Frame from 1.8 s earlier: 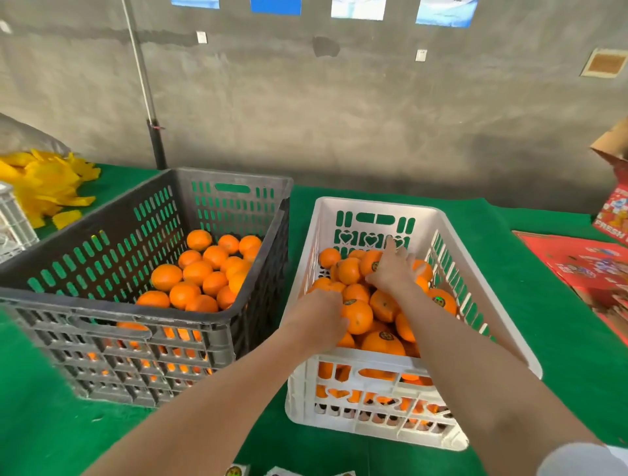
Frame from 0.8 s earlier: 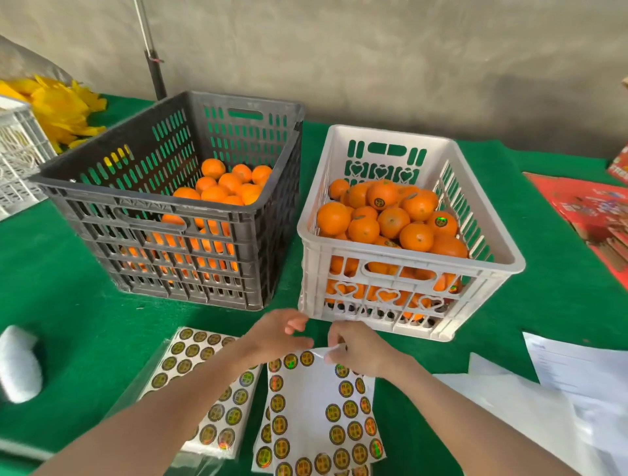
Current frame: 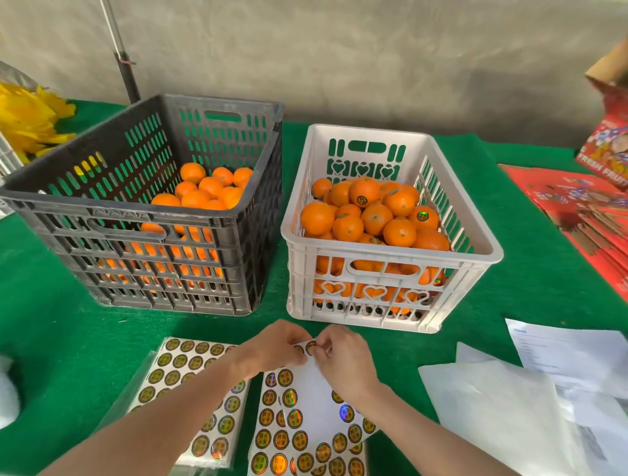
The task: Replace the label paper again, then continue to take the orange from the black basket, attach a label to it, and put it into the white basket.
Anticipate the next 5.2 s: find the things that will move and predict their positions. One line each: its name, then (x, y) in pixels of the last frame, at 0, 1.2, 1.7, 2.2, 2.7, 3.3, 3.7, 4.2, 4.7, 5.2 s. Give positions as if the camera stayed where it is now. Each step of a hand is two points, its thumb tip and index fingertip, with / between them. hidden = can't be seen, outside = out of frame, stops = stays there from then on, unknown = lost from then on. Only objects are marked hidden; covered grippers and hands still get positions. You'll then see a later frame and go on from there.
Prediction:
partly used sticker sheet: (319, 404) (317, 364) stops
orange: hidden hidden hidden (209, 164) (164, 122) (235, 167) (257, 182) (261, 191) (340, 171) (383, 173)
round shiny sticker: (311, 347) (207, 114) (205, 99) (202, 82) (199, 61) (263, 156) (266, 180) (270, 188) (354, 173) (386, 169)
left hand: (303, 358)/(316, 354) (137, 162)/(148, 155) unknown
right hand: (315, 341)/(319, 343) (210, 141)/(209, 114) unknown

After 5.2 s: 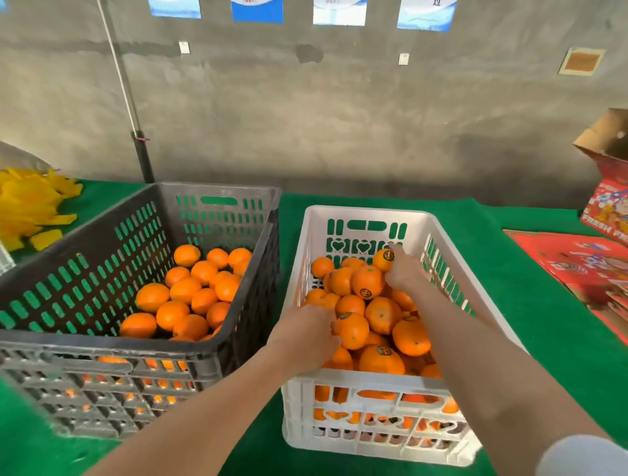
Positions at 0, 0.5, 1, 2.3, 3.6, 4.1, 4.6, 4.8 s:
orange: (386, 259) (396, 288) (396, 288) (396, 288) hidden hidden hidden hidden
orange: hidden hidden hidden hidden (230, 340) (239, 306) (251, 257) (274, 279)
round shiny sticker: hidden hidden outside outside (221, 220) (241, 207) (282, 198) (323, 223)
left hand: (343, 325)/(336, 322) (323, 309)/(328, 309) outside/(322, 465) outside (215, 343)/(238, 310) unknown
right hand: (392, 278)/(393, 243) outside outside outside (225, 263)/(224, 215) (232, 250)/(240, 207) (215, 286)/(268, 206) (268, 320)/(311, 240)

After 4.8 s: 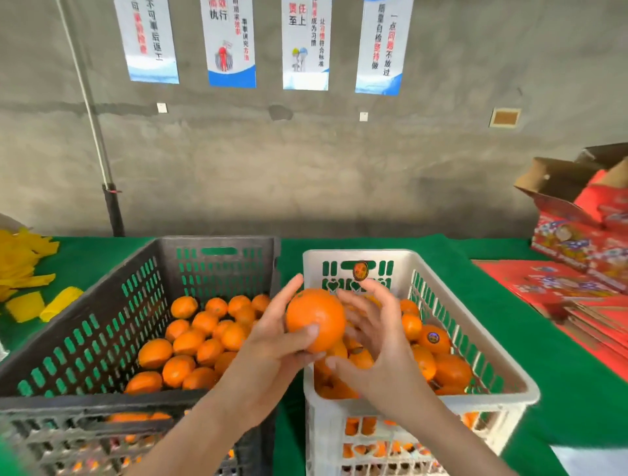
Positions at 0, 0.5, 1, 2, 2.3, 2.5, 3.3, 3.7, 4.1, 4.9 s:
orange: (315, 319) (346, 351) (342, 355) (408, 291) (412, 303) (413, 304) (418, 306) stops
round shiny sticker: (360, 270) (370, 364) (361, 367) hidden hidden hidden hidden hidden hidden hidden
round shiny sticker: hidden hidden hidden hidden hidden outside outside outside outside (271, 364)
left hand: (321, 335)/(313, 280) (350, 321)/(369, 322) (349, 332)/(358, 325) (364, 355)/(357, 346) (365, 348)/(359, 346) (363, 340)/(361, 343) outside outside outside (198, 344)/(210, 336)
right hand: (322, 355)/(352, 284) (370, 362)/(376, 378) (358, 360)/(370, 372) (418, 305)/(410, 272) (412, 308)/(413, 280) (395, 301)/(389, 298) outside outside outside (244, 299)/(244, 268)

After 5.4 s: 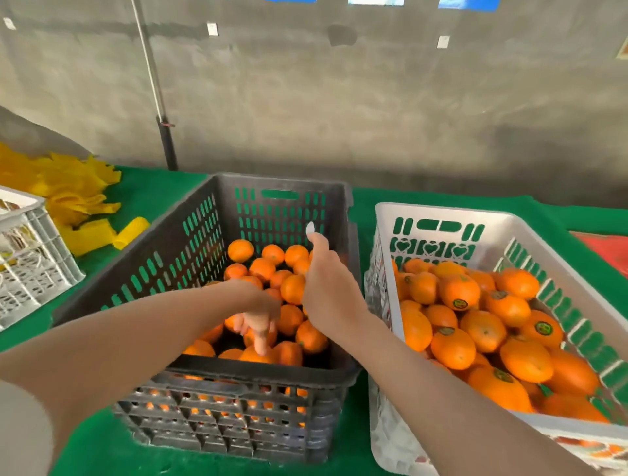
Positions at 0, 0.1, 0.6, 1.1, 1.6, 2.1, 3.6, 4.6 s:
orange: (257, 355) (257, 357) (289, 251) (370, 306) (434, 341) (447, 352) (481, 271) (481, 271)
round shiny sticker: (310, 230) (310, 230) (345, 220) (423, 339) (500, 382) (497, 368) hidden hidden
left hand: (265, 349)/(271, 325) (260, 362)/(261, 343) (295, 287)/(308, 232) (380, 289)/(389, 271) (472, 333)/(453, 308) (469, 327)/(498, 335) (393, 459)/(400, 444) outside
right hand: (316, 272)/(313, 218) (314, 271)/(312, 219) (331, 248)/(340, 225) (413, 331)/(420, 348) (472, 359)/(499, 379) (449, 406)/(463, 307) outside outside

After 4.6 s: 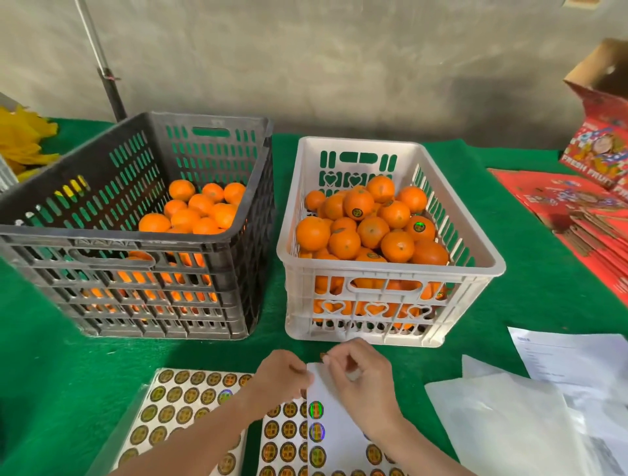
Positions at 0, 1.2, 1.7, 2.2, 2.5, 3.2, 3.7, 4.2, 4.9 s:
partly used sticker sheet: (343, 432) (331, 380) (331, 380) (331, 380) (331, 380) (331, 380) (331, 380) (331, 380) (350, 433)
orange: hidden hidden (193, 191) (245, 170) (291, 192) (308, 221) (327, 239) (324, 209) (335, 206)
round shiny sticker: (324, 357) (207, 153) (221, 122) (274, 111) (300, 189) (320, 221) (343, 235) (324, 202) hidden
right hand: (328, 359)/(330, 367) (217, 188)/(213, 151) (217, 170)/(220, 124) (228, 168)/(277, 110) (306, 179)/(299, 190) (321, 214)/(324, 219) (305, 258)/(330, 207) (325, 212)/(335, 187) (352, 389)/(354, 360)

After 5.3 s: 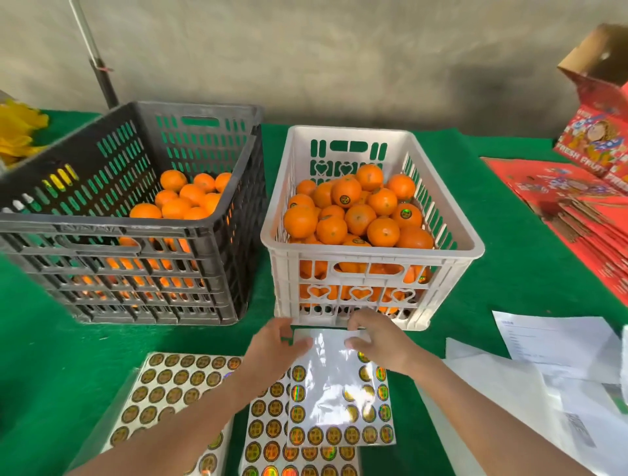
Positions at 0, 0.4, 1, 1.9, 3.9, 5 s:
partly used sticker sheet: (339, 388) (330, 391) (333, 407) hidden hidden hidden
orange: hidden hidden hidden hidden (249, 166) (326, 164)
round shiny sticker: (298, 373) (304, 368) (306, 355) (176, 120) (258, 164) (332, 162)
left hand: (309, 339)/(303, 335) (303, 347)/(301, 354) (294, 364)/(292, 362) (138, 180)/(146, 175) (237, 187)/(276, 156) (318, 219)/(314, 219)
right hand: (345, 333)/(348, 326) (309, 354)/(309, 349) (314, 353)/(314, 359) (180, 147)/(182, 116) (267, 135)/(267, 138) (315, 173)/(337, 152)

